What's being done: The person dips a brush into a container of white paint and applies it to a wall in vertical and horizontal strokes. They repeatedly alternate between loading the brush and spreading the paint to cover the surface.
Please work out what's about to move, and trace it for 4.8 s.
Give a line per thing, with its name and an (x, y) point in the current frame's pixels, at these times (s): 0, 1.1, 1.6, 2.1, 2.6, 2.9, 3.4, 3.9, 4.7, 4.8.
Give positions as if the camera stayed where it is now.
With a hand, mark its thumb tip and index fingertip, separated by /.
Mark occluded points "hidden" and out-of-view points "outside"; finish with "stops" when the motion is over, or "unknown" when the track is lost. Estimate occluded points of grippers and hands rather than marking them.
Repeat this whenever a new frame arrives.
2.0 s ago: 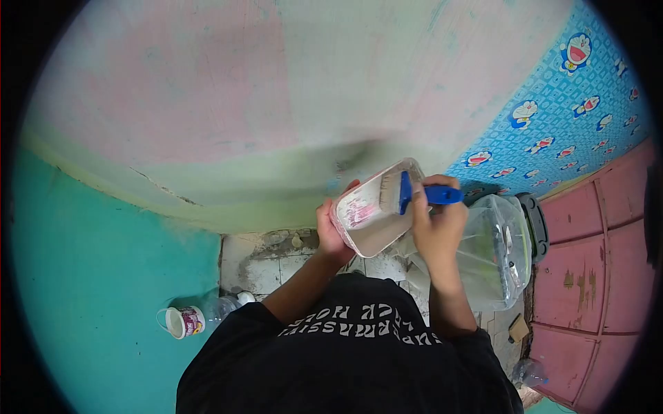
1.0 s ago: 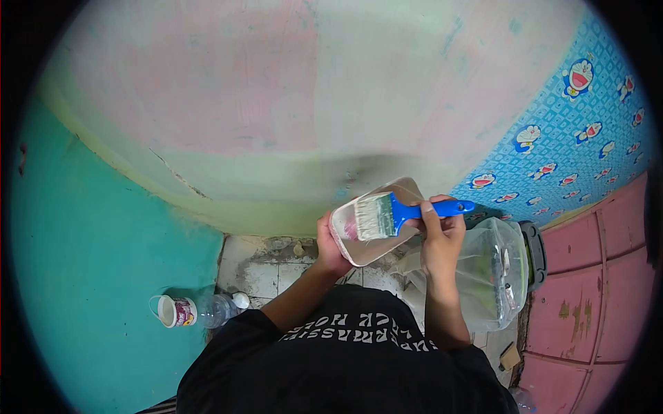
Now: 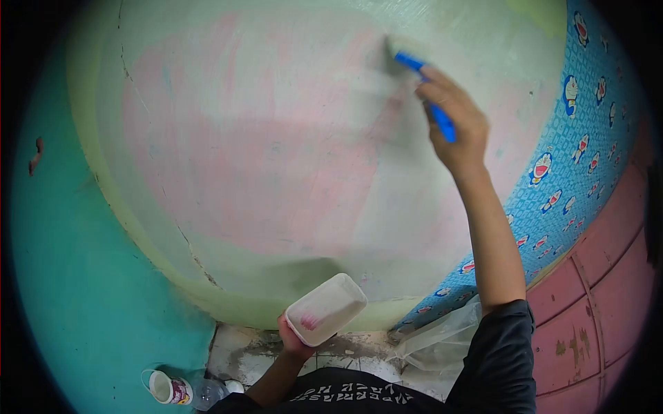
paintbrush with blue handle: (423, 76) (345, 228) (366, 182) (431, 83) (353, 209) (391, 152) (356, 199) (330, 281) (332, 275) (339, 250)
white rectangular paint tray: (325, 309) (309, 317) (301, 320) (299, 322) (281, 327) (275, 330) (266, 332) (269, 334) (267, 327) (269, 327)
left hand: (288, 309)/(317, 299) (271, 312)/(301, 305) (263, 317)/(291, 310) (261, 319)/(289, 312) (246, 326)/(272, 318) (237, 331)/(264, 320) (232, 336)/(255, 324) (235, 338)/(257, 327) (232, 331)/(256, 319) (234, 330)/(258, 319)
right hand: (426, 104)/(421, 88) (356, 240)/(342, 231) (375, 199)/(363, 192) (428, 88)/(428, 76) (368, 219)/(356, 208) (395, 170)/(386, 157) (372, 210)/(358, 199) (340, 294)/(324, 283) (343, 288)/(329, 279) (348, 262)/(335, 254)

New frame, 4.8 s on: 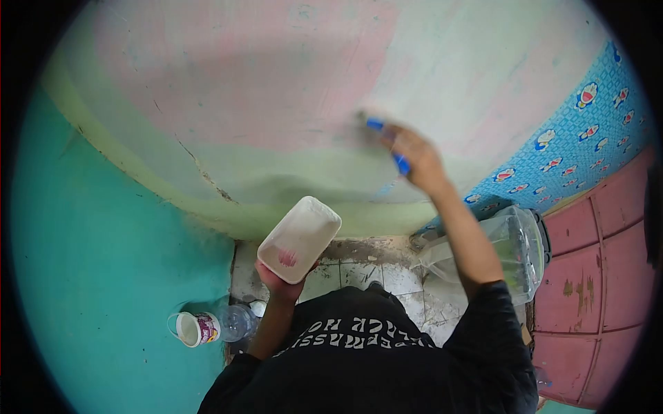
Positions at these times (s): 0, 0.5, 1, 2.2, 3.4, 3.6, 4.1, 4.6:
paintbrush with blue handle: (385, 137) (372, 178) (412, 108) (391, 134) outside (377, 119) (483, 14) (397, 161)
white rectangular paint tray: (299, 239) (298, 240) (300, 244) (308, 243) (304, 239) (305, 237) (309, 235) (332, 227)
left hand: (259, 250)/(286, 231) (257, 253)/(284, 233) (272, 262)/(285, 236) (269, 251)/(296, 234) (267, 248)/(293, 232) (268, 248)/(293, 231) (269, 242)/(298, 227) (294, 234)/(321, 218)
right hand: (397, 152)/(383, 141) (381, 191)/(369, 181) (412, 129)/(407, 117) (402, 147)/(393, 137) (455, 6)/outside (382, 140)/(369, 129) (485, 14)/(487, 4) (407, 177)/(396, 163)

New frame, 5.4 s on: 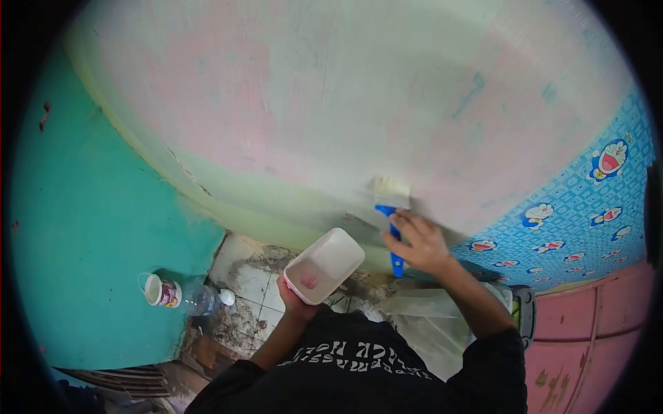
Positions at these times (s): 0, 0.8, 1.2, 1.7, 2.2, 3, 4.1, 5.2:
paintbrush with blue handle: (394, 223) (489, 157) (446, 205) (597, 126) (532, 190) (469, 255) (477, 254) (527, 238)
white rectangular paint tray: (324, 266) (327, 260) (325, 265) (365, 270) (377, 277) (384, 276) (384, 276) (366, 264)
left hand: (283, 271)/(307, 258) (283, 259)/(312, 248) (283, 263)/(313, 253) (323, 269)/(353, 256) (338, 282)/(365, 266) (347, 281)/(372, 265) (349, 283)/(372, 267) (327, 269)/(356, 253)
right hand: (397, 240)/(384, 234) (480, 180)/(471, 163) (448, 223)/(445, 204) (588, 134)/(597, 120) (531, 202)/(533, 179) (470, 263)/(464, 258) (478, 265)/(471, 258) (529, 246)/(532, 232)

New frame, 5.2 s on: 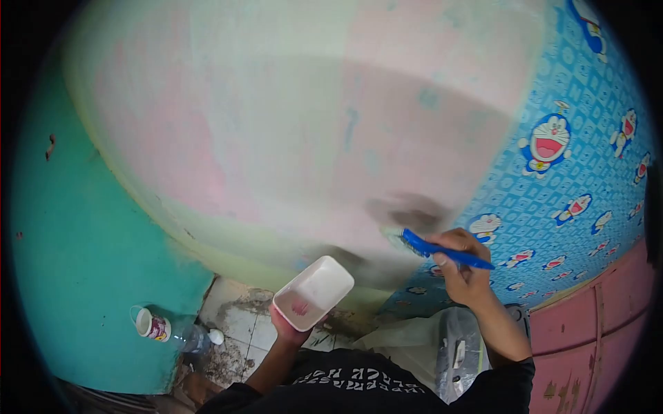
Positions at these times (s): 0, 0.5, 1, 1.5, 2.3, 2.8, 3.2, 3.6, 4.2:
paintbrush with blue handle: (433, 248) (336, 268) (256, 278) (252, 262) (206, 257) (177, 259) (173, 261) (196, 248) (130, 71)
white rectangular paint tray: (313, 293) (263, 283) (240, 281) (249, 283) (217, 272) (194, 265) (197, 263) (189, 257) (178, 247)
left hand: (276, 296)/(304, 283) (224, 280)/(251, 273) (213, 270)/(234, 264) (219, 274)/(242, 266) (193, 262)/(213, 255) (174, 252)/(194, 250) (176, 251)/(196, 250) (173, 251)/(193, 248) (162, 247)/(186, 244)
right hand: (438, 257)/(437, 241) (345, 273)/(353, 259) (262, 277)/(270, 272) (253, 257)/(257, 252) (204, 255)/(208, 246) (178, 255)/(183, 247) (175, 257)/(181, 248) (199, 249)/(207, 246) (137, 78)/(122, 80)

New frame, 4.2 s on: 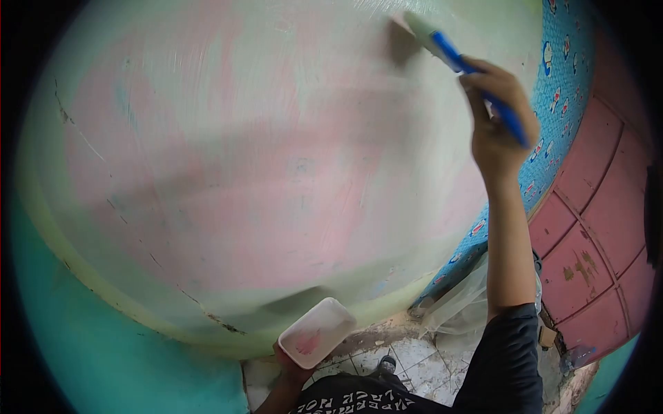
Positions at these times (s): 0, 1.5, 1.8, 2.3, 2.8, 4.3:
paintbrush with blue handle: (462, 68) (448, 92) (452, 114) (394, 241) (368, 296) (365, 264)
white rectangular paint tray: (317, 332) (315, 335) (313, 333) (309, 339) (296, 345) (286, 339)
left hand: (305, 346)/(313, 325) (278, 337)/(309, 326) (287, 343)/(307, 328) (268, 340)/(297, 327) (265, 355)/(284, 337) (248, 343)/(275, 328)
right hand: (465, 83)/(470, 75) (462, 100)/(459, 92) (455, 127)/(455, 120) (406, 254)/(398, 247) (374, 305)/(369, 300) (367, 280)/(363, 278)

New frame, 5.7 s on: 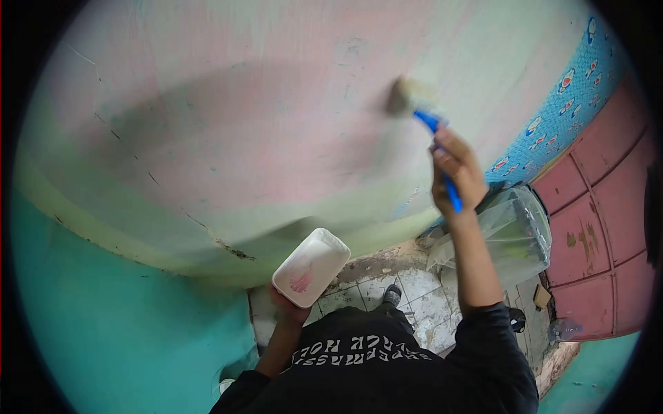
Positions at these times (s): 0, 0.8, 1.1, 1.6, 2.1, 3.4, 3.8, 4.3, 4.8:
paintbrush with blue handle: (436, 135) (449, 134) (375, 225) (493, 36) (387, 201) (538, 24) (488, 72) outside (409, 177)
white rectangular paint tray: (311, 267) (303, 268) (303, 267) (305, 264) (312, 264) (364, 260) (378, 273) (376, 279) (353, 282)
left hand: (267, 277)/(296, 259) (264, 277)/(288, 259) (264, 277)/(288, 260) (266, 272)/(292, 255) (274, 270)/(303, 254) (330, 282)/(350, 255) (350, 297)/(363, 269) (352, 304)/(362, 277) (323, 308)/(337, 280)
right hand: (434, 150)/(436, 153) (445, 148)/(450, 155) (380, 240)/(376, 233) (500, 49)/(508, 48) (393, 217)/(390, 211) (540, 34)/(543, 25) (489, 88)/(494, 82) outside (422, 190)/(415, 188)

